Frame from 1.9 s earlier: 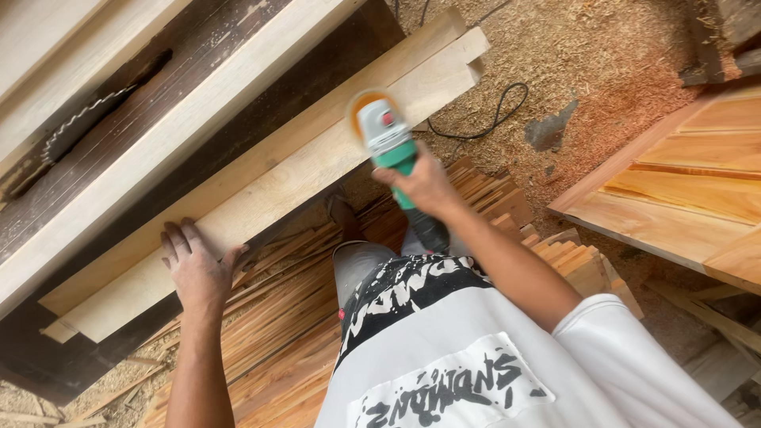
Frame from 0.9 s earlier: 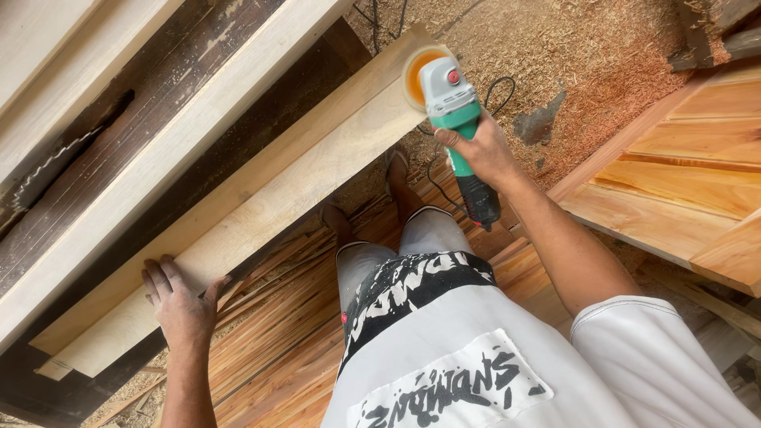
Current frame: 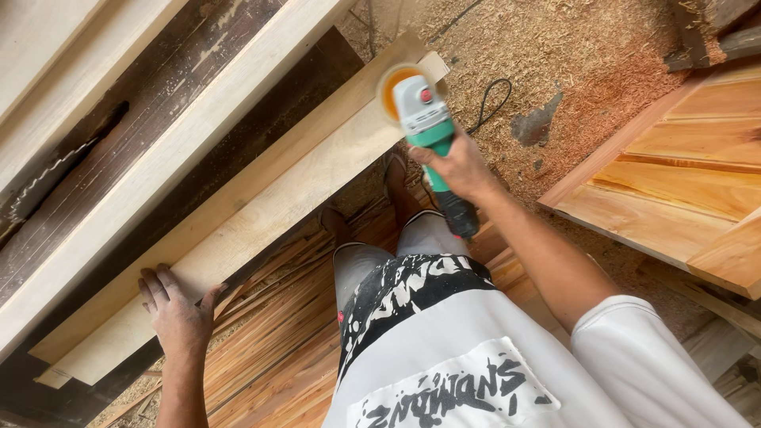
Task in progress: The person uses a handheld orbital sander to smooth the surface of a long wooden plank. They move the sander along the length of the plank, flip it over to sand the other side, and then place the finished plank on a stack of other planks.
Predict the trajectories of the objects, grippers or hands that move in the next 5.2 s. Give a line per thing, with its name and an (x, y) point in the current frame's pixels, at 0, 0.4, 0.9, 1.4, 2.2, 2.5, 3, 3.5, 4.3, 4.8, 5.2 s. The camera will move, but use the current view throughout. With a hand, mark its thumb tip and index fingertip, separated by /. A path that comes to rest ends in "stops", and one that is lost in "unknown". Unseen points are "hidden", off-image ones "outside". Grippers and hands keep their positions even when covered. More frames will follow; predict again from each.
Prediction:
green and grey handheld sander with orange disc: (430, 138) (406, 153) (298, 207) (300, 223) (329, 168) (280, 222) (388, 133) (323, 195) (403, 127) (354, 159) (331, 188)
left hand: (221, 287)/(154, 265) (227, 281)/(160, 263) (231, 262)/(158, 244) (219, 276)/(153, 253) (212, 273)/(145, 252) (210, 267)/(143, 238) (207, 276)/(143, 245) (204, 274)/(142, 242) (204, 275)/(140, 243) stops
right hand: (411, 154)/(421, 131) (385, 166)/(402, 141) (279, 232)/(304, 193) (284, 252)/(314, 217) (309, 188)/(326, 169) (264, 251)/(293, 214) (364, 137)/(374, 130) (298, 216)/(325, 187) (386, 134)/(400, 119) (334, 180)/(355, 156) (313, 212)/(339, 180)

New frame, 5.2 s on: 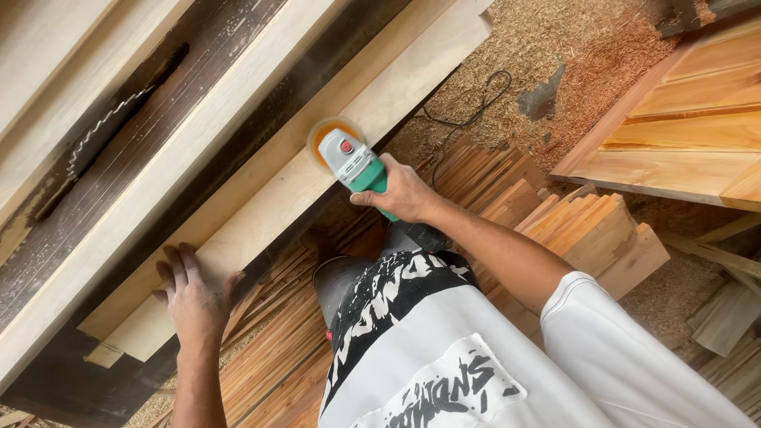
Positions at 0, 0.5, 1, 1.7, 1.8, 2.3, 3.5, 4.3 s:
green and grey handheld sander with orange disc: (369, 177) (446, 110) (464, 87) (454, 110) (475, 94) (430, 115) (365, 172) (381, 170)
left hand: (241, 272)/(180, 244) (238, 277)/(180, 249) (236, 276)/(174, 249) (232, 270)/(170, 242) (232, 269)/(170, 240) (238, 267)/(180, 235) (218, 294)/(160, 271) (220, 289)/(158, 267)
right hand: (354, 200)/(373, 170) (428, 123)/(442, 102) (446, 89)/(445, 82) (439, 128)/(452, 99) (465, 101)/(465, 87) (411, 122)/(417, 115) (351, 190)/(374, 162) (361, 183)/(374, 158)

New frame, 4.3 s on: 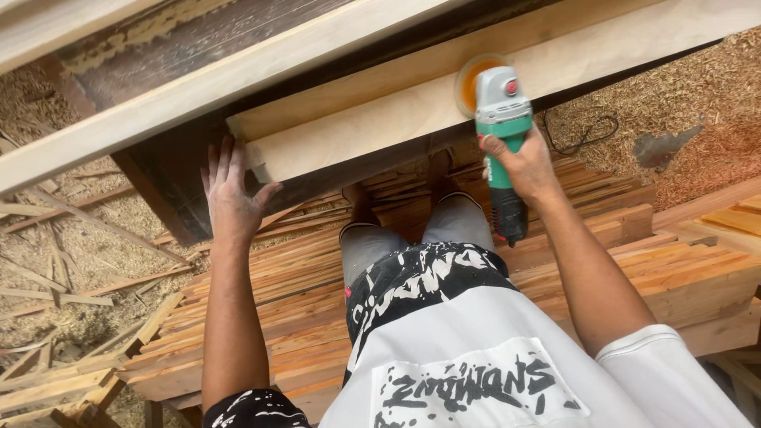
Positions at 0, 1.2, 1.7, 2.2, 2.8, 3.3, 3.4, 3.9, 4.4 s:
green and grey handheld sander with orange disc: (503, 134) (462, 133) (572, 103) (484, 139) (342, 178) (344, 174) (355, 172) (402, 170) (477, 136)
left hand: (280, 190)/(237, 141) (276, 190)/(225, 146) (262, 202)/(210, 161) (265, 176)/(251, 147) (266, 195)/(261, 184) (321, 230)/(322, 225) (308, 222)/(310, 215) (274, 181)/(254, 142) (280, 188)/(269, 152)
right hand: (484, 137)/(495, 122) (441, 142)/(464, 129) (561, 94)/(553, 97) (466, 142)/(472, 133) (314, 195)/(349, 161) (320, 192)/(353, 162) (331, 190)/(361, 160) (377, 186)/(407, 165) (460, 139)/(467, 130)

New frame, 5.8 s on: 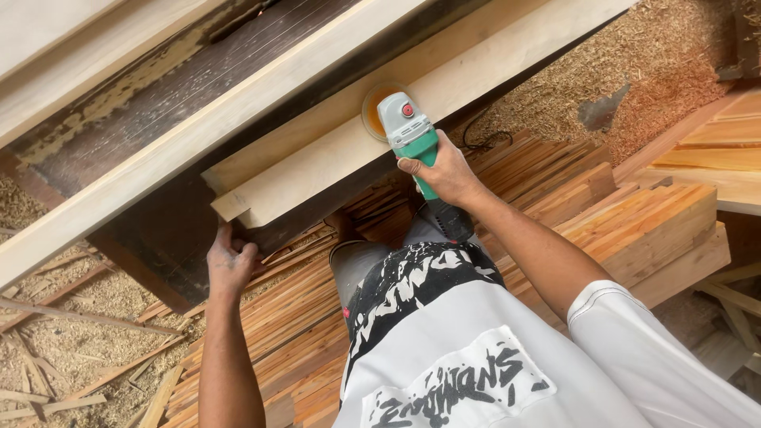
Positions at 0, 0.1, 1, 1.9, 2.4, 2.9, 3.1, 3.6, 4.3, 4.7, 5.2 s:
green and grey handheld sander with orange disc: (417, 150) (435, 141) (476, 119) (328, 221) (386, 190) (368, 183) (411, 166) (501, 103) (383, 155) (430, 130) (536, 62)
left hand: (250, 245)/(239, 219) (245, 247)/(234, 224) (243, 243)/(227, 213) (252, 232)/(239, 178) (250, 236)/(238, 185) (251, 236)/(238, 194) (243, 245)/(229, 198) (224, 242)/(205, 205) (239, 235)/(217, 199) (235, 234)/(214, 196) (226, 234)/(202, 201)
right hand: (397, 162)/(418, 142) (417, 151)/(433, 133) (463, 118)/(462, 116) (307, 242)/(337, 213) (363, 205)/(384, 186) (348, 202)/(372, 177) (386, 179)/(409, 152) (487, 98)/(486, 103) (365, 165)/(385, 150) (415, 141)/(429, 128) (529, 52)/(518, 61)

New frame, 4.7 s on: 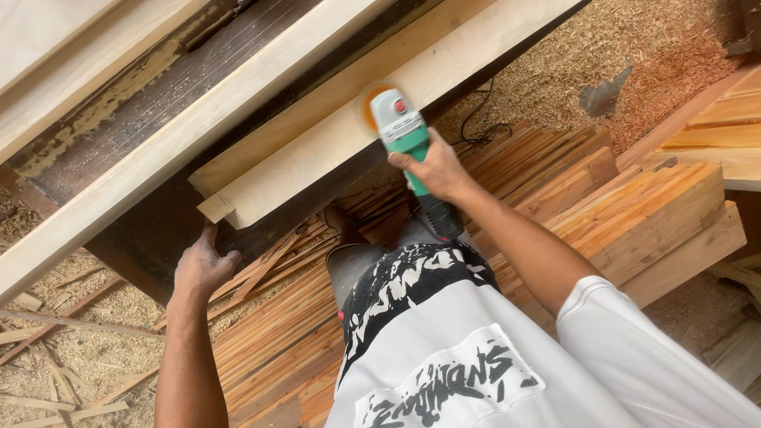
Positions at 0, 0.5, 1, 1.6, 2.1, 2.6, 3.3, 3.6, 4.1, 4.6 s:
green and grey handheld sander with orange disc: (409, 146) (506, 70) (364, 153) (427, 126) (477, 93) (463, 86) (400, 128) (463, 98) (532, 61) (548, 50)
left hand: (233, 260)/(212, 226) (225, 261)/(201, 231) (225, 254)/(201, 213) (274, 217)/(221, 199) (273, 228)/(217, 206) (285, 225)/(226, 200) (287, 214)/(226, 189) (272, 233)/(207, 209) (258, 245)/(200, 225) (250, 247)/(187, 229)
right hand: (392, 160)/(410, 143) (495, 63)/(490, 70) (348, 172)/(374, 150) (407, 142)/(430, 124) (461, 106)/(481, 90) (440, 91)/(458, 72) (384, 144)/(407, 123) (445, 109)/(465, 97) (519, 63)/(526, 51) (533, 48)/(534, 44)

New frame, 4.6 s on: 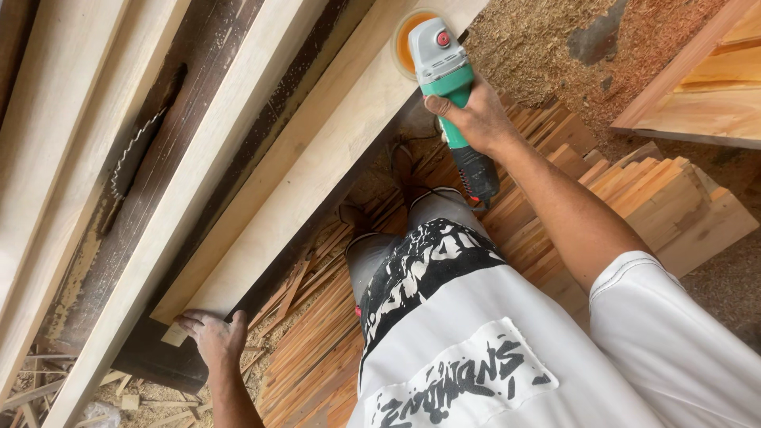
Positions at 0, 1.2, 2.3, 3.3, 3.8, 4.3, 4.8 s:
green and grey handheld sander with orange disc: (449, 90) (411, 168) (618, 63) (456, 105) (428, 150) (448, 103) (449, 127)
left hand: (239, 316)/(181, 314) (234, 322)/(172, 317) (368, 188)/(314, 162) (307, 273)/(241, 268) (310, 279)/(243, 268) stops
right hand: (426, 101)/(441, 81) (393, 192)/(415, 160) (628, 54)/(598, 56) (452, 113)/(458, 94) (422, 165)/(434, 150) (449, 114)/(451, 103) (447, 139)/(451, 125)

